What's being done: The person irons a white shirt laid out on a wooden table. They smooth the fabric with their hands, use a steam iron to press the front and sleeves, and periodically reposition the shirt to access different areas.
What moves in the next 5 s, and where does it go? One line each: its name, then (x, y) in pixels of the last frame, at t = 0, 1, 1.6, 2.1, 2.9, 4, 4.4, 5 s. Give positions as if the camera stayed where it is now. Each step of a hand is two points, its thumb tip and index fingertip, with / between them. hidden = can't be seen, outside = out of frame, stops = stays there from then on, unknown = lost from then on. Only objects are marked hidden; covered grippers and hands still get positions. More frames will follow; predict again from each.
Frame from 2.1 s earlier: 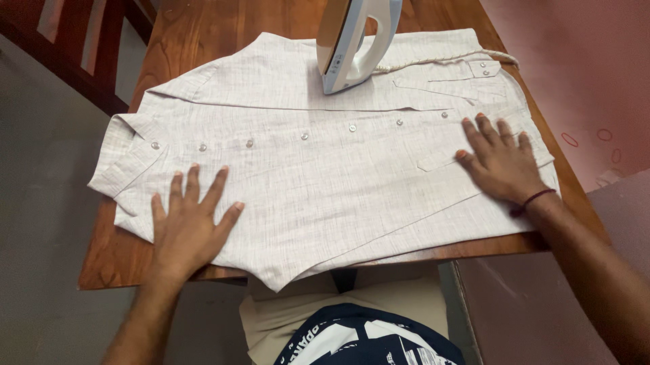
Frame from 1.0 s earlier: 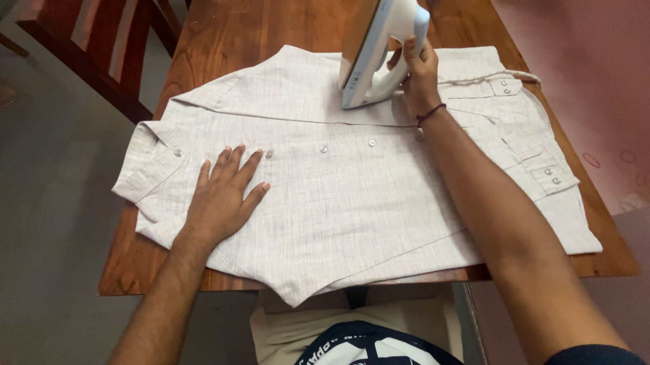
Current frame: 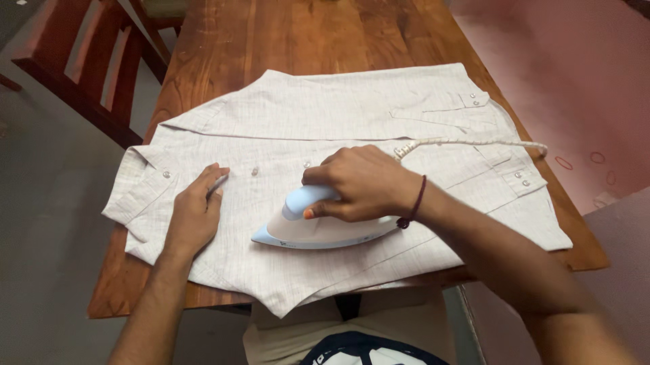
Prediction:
white and light blue iron: (323, 221) (350, 229) (359, 224) (368, 202) (376, 205) (392, 222) (375, 204) (368, 200)
left hand: (219, 193)/(226, 172) (226, 191)/(225, 172) (243, 197)/(224, 172) (243, 197)/(224, 172) (243, 197)/(224, 171) (226, 203)/(220, 175) stops
right hand: (305, 220)/(316, 193) (339, 235)/(341, 204) (349, 227)/(357, 199) (352, 189)/(374, 174) (363, 202)/(374, 176) (390, 231)/(386, 200) (362, 196)/(378, 180) (354, 191)/(375, 172)

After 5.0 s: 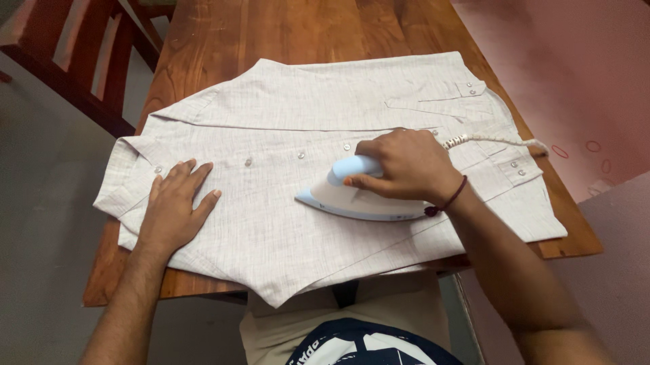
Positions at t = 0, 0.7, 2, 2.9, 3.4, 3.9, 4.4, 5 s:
white and light blue iron: (363, 193) (367, 193) (365, 190) (265, 225) (283, 238) (286, 213) (305, 230) (316, 214)
left hand: (218, 193)/(207, 166) (218, 193)/(208, 166) (216, 195)/(207, 168) (192, 187)/(195, 167) (199, 189)/(199, 169) (205, 191)/(198, 167) (227, 207)/(198, 168) (227, 206)/(198, 168)
right hand: (348, 184)/(369, 165) (352, 192)/(363, 168) (351, 187)/(368, 167) (232, 223)/(257, 197) (261, 246)/(276, 215) (257, 210)/(277, 186) (288, 239)/(297, 207) (296, 215)/(311, 189)

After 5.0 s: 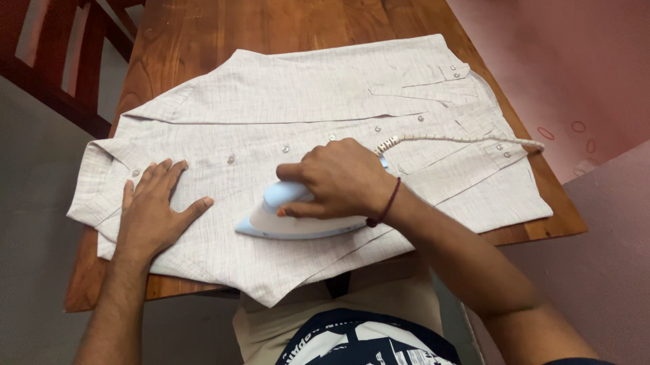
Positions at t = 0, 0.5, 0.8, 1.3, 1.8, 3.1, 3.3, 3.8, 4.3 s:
white and light blue iron: (305, 211) (323, 216) (319, 195) (337, 210) (346, 204) (349, 177) (354, 189) (349, 170) (357, 187)
right hand: (284, 212)/(299, 185) (305, 225)/(314, 193) (291, 189)/(320, 168) (321, 219)/(327, 185) (334, 214)/(336, 178) (329, 173)/(354, 150) (340, 194)/(347, 159) (328, 165)/(355, 144) (347, 193)/(350, 161)

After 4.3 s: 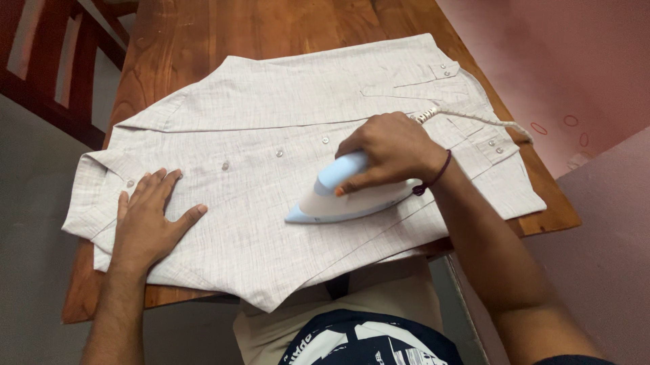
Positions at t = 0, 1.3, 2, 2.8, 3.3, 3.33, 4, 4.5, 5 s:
white and light blue iron: (351, 190) (346, 179) (325, 170) (236, 220) (236, 224) (236, 224) (250, 215) (265, 214) (281, 190)
left hand: (207, 211)/(177, 175) (208, 212)/(176, 176) (197, 204)/(175, 175) (119, 187)/(143, 171) (129, 183)/(145, 172) (132, 183)/(146, 172) (146, 186)/(151, 175) (154, 185)/(154, 177) (159, 185)/(160, 179)
right hand: (341, 196)/(343, 164) (332, 187)/(345, 154) (307, 172)/(308, 140) (200, 229)/(216, 198) (204, 232)/(218, 199) (203, 229)/(218, 197) (219, 220)/(237, 190) (243, 222)/(253, 191) (250, 188)/(271, 164)

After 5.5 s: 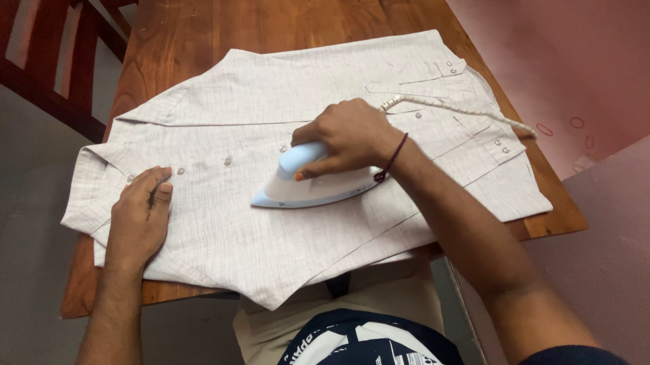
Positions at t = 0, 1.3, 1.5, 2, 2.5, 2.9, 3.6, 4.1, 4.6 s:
white and light blue iron: (317, 176) (341, 159) (313, 178) (279, 229) (305, 241) (319, 243) (329, 226) (328, 201) (335, 181)
left hand: (173, 182)/(168, 174) (197, 200)/(176, 176) (197, 199)/(175, 175) (196, 197)/(175, 173) (209, 211)/(177, 173) stops
right hand: (301, 181)/(301, 151) (319, 162)/(325, 137) (293, 179)/(299, 153) (252, 237)/(271, 206) (288, 258)/(297, 220) (304, 260)/(300, 221) (312, 241)/(318, 201) (308, 206)/(330, 178) (307, 175)/(336, 155)

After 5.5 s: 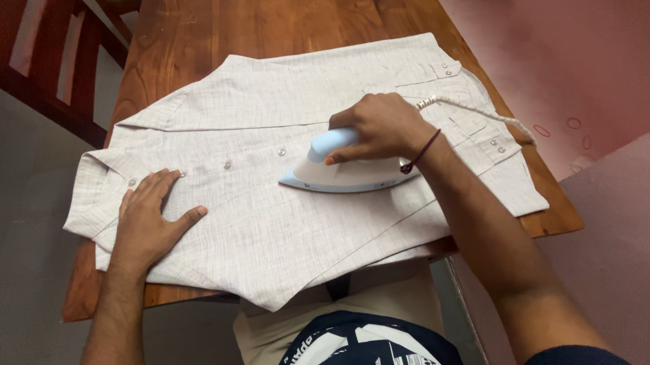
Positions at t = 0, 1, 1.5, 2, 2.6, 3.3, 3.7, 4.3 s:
white and light blue iron: (345, 162) (347, 156) (330, 173) (262, 246) (280, 235) (336, 201) (361, 182) (267, 218)
left hand: (208, 213)/(177, 176) (209, 214)/(177, 176) (201, 207)/(175, 175) (158, 199)/(163, 175) (200, 206)/(174, 173) (208, 214)/(176, 176) (209, 214)/(177, 176) (152, 201)/(158, 169)
right hand: (329, 165)/(339, 140) (326, 154)/(341, 133) (306, 173)/(326, 152) (212, 231)/(221, 206) (242, 212)/(227, 180) (308, 164)/(301, 136) (339, 145)/(336, 115) (225, 193)/(213, 162)

